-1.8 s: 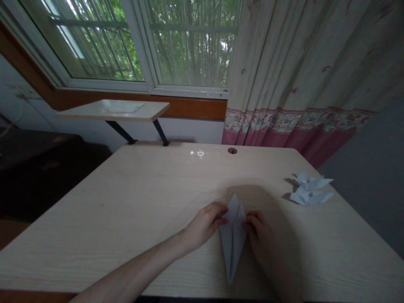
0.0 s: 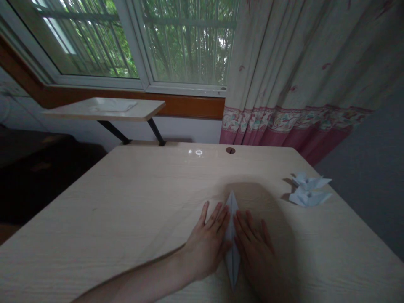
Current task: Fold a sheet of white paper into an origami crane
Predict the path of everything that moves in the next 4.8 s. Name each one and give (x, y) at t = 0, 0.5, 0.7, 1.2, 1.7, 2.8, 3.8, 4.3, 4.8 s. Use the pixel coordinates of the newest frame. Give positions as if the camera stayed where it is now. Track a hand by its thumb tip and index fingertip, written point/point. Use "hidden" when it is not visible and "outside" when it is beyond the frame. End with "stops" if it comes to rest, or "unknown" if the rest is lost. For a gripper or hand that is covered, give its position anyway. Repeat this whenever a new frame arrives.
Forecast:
folded white origami paper: (232, 238) (231, 225) (233, 226) (233, 225) (232, 223) stops
left hand: (230, 242)/(233, 216) (217, 222)/(229, 211) (214, 225)/(229, 224) (230, 244)/(231, 233) (228, 241)/(225, 242) (225, 226)/(225, 232) (224, 227)/(225, 230) (226, 229)/(218, 226) (220, 232)/(218, 224)
right hand: (246, 243)/(232, 222) (252, 252)/(240, 230) (251, 257)/(237, 242) (251, 243)/(236, 232) (246, 241)/(232, 238) (240, 225)/(238, 231) (240, 223)/(236, 230) (241, 223)/(243, 226) (244, 226)/(248, 226)

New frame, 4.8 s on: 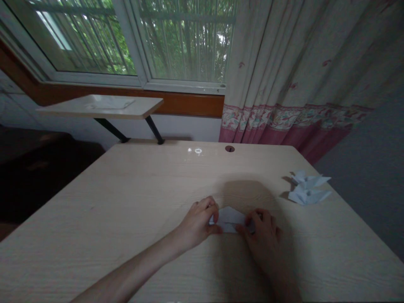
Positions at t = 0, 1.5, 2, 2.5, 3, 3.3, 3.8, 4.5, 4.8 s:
folded white origami paper: (229, 221) (233, 229) (234, 229) (231, 229) (233, 225) (231, 228) (232, 227) (231, 223) (232, 223)
left hand: (220, 230)/(217, 223) (229, 235)/(227, 219) (236, 245)/(228, 218) (241, 250)/(226, 219) (224, 234)/(231, 217) (215, 223)/(235, 217) (226, 234)/(232, 229) (227, 237)/(226, 236) (226, 234)/(224, 234)
right hand: (243, 224)/(247, 224) (244, 243)/(232, 235) (247, 225)/(239, 223) (244, 234)/(237, 226) (246, 241)/(237, 235) (246, 239)/(236, 228) (238, 244)/(231, 227) (239, 235)/(232, 237) (242, 230)/(236, 235)

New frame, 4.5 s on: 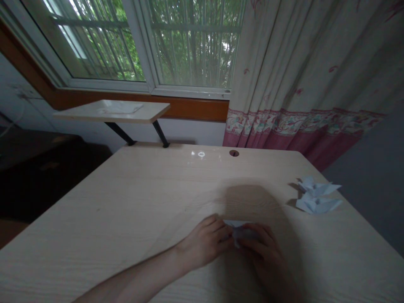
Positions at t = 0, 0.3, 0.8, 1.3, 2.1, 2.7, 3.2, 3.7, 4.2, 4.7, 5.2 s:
left hand: (232, 245)/(231, 244) (231, 241)/(229, 242) (230, 237)/(227, 238) (229, 232)/(228, 236) (229, 232)/(224, 233) (227, 234)/(219, 228) (223, 234)/(219, 222) (226, 236)/(238, 230) (229, 239)/(239, 238) (230, 239)/(234, 236) (229, 236)/(234, 235)
right hand: (244, 243)/(237, 245) (247, 238)/(241, 243) (244, 231)/(243, 235) (246, 231)/(246, 237) (246, 228)/(248, 237) (248, 230)/(255, 235) (255, 233)/(259, 235) (257, 242)/(241, 228) (253, 246)/(233, 233) (251, 248)/(234, 235) (249, 241)/(236, 228)

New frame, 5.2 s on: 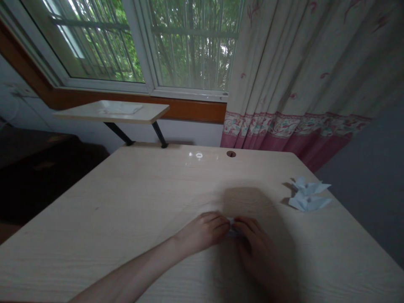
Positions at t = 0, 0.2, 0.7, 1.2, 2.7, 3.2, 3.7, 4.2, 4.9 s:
left hand: (226, 233)/(230, 232) (225, 233)/(231, 230) (226, 239)/(228, 238) (223, 237)/(229, 238) (225, 219)/(217, 217) (217, 219)/(211, 218) (215, 220)/(205, 218) (209, 219)/(199, 214) (221, 231)/(223, 223)
right hand: (245, 238)/(232, 226) (242, 235)/(231, 228) (242, 237)/(229, 231) (242, 236)/(229, 232) (246, 246)/(231, 224) (244, 248)/(230, 221) (243, 248)/(230, 223) (242, 248)/(230, 223) (235, 241)/(229, 223)

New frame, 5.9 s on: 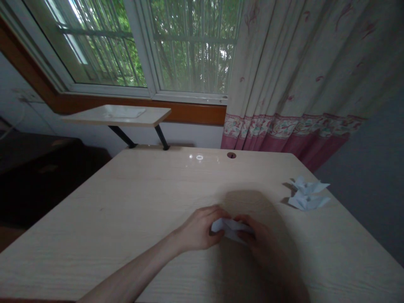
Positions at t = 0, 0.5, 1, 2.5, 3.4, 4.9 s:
left hand: (220, 232)/(231, 221) (224, 229)/(230, 231) (228, 232)/(229, 232) (226, 246)/(225, 223) (221, 233)/(226, 230) (218, 237)/(221, 218)
right hand: (245, 232)/(234, 222) (244, 232)/(232, 227) (243, 236)/(233, 232) (239, 221)/(234, 225) (249, 254)/(231, 229) (250, 244)/(239, 231)

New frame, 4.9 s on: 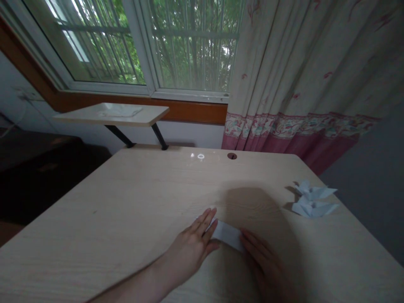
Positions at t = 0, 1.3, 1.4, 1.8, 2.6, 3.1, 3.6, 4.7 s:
folded white origami paper: (229, 236) (226, 248) stops
left hand: (216, 245)/(219, 224) (216, 240)/(228, 231) (215, 243)/(228, 233) (215, 251)/(224, 243) (225, 243)/(225, 233) (224, 232)/(223, 234) (225, 232)/(223, 235) (223, 228)/(223, 218)
right hand: (250, 253)/(238, 238) (242, 247)/(230, 242) (242, 248)/(230, 244) (241, 251)/(230, 246) (240, 236)/(233, 237) (240, 232)/(235, 235) (241, 233)/(235, 232) (238, 228)/(238, 222)

